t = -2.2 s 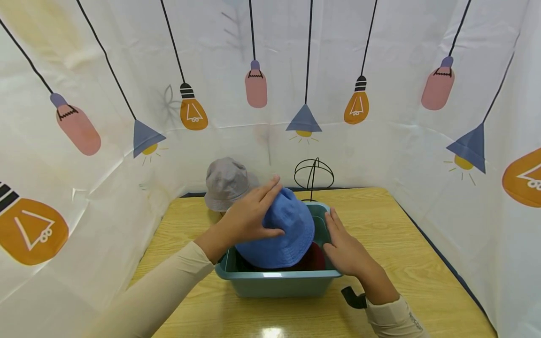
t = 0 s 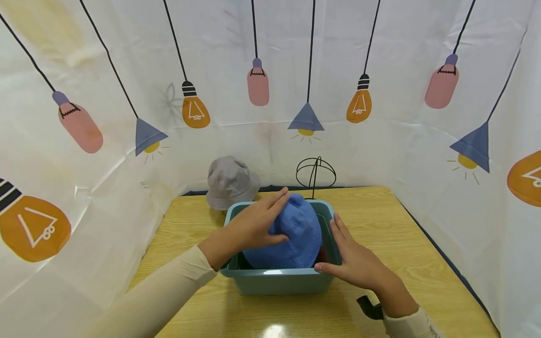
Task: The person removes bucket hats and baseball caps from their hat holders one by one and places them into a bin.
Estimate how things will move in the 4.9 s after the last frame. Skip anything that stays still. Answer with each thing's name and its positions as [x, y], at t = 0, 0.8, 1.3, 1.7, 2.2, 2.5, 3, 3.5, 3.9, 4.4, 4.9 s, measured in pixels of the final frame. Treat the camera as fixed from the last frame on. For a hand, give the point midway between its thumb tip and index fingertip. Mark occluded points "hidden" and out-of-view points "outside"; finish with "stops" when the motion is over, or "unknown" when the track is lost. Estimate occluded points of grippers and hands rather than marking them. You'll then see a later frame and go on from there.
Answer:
blue bucket hat: [287, 235] [290, 241] [288, 244] [290, 246] [290, 248] [291, 247] [289, 248] [290, 249] [290, 248] [290, 248] [279, 246]
left hand: [290, 219] [289, 228] [291, 234] [291, 242] [289, 251] [292, 248] [287, 255] [286, 260] [288, 259] [288, 260] [283, 249]

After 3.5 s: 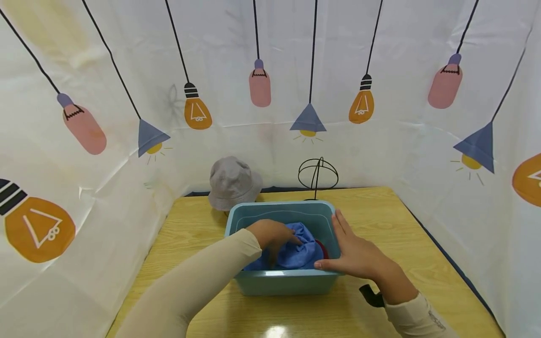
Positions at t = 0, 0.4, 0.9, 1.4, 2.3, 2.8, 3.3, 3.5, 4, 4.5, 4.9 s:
blue bucket hat: [292, 250] [292, 249] [293, 249] [281, 247] stops
left hand: [289, 261] [290, 260] [290, 261] [286, 250] [282, 230] [269, 198] [244, 172] [239, 170] [238, 170] [232, 167] unknown

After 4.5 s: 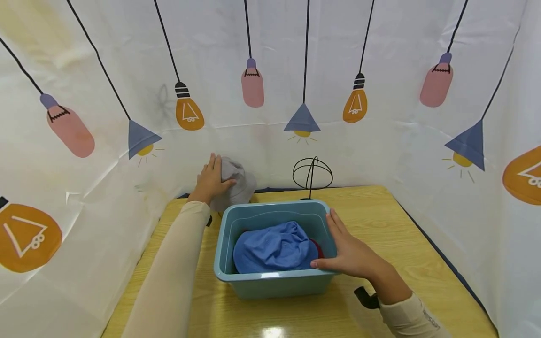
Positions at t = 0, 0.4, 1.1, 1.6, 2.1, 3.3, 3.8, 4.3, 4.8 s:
gray bucket hat: [232, 184] [233, 184] [235, 183] [233, 177] [229, 178] hidden [234, 166] [230, 158] [244, 172]

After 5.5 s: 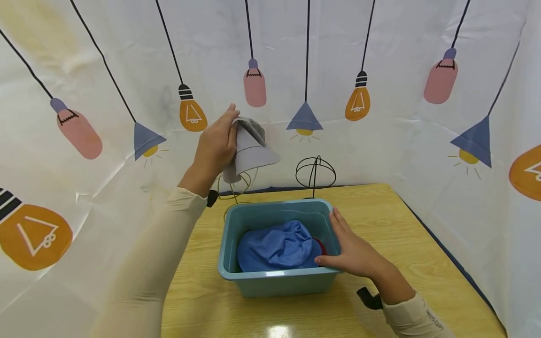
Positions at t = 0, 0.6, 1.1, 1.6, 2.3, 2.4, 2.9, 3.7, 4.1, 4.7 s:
gray bucket hat: [249, 149] [267, 172] [275, 191] [274, 211] [279, 234] [280, 234] [284, 240] [283, 246] [284, 246] [287, 248]
left hand: [238, 114] [257, 134] [267, 157] [275, 179] [283, 221] [283, 227] [286, 248] [291, 251] [290, 256] [289, 263]

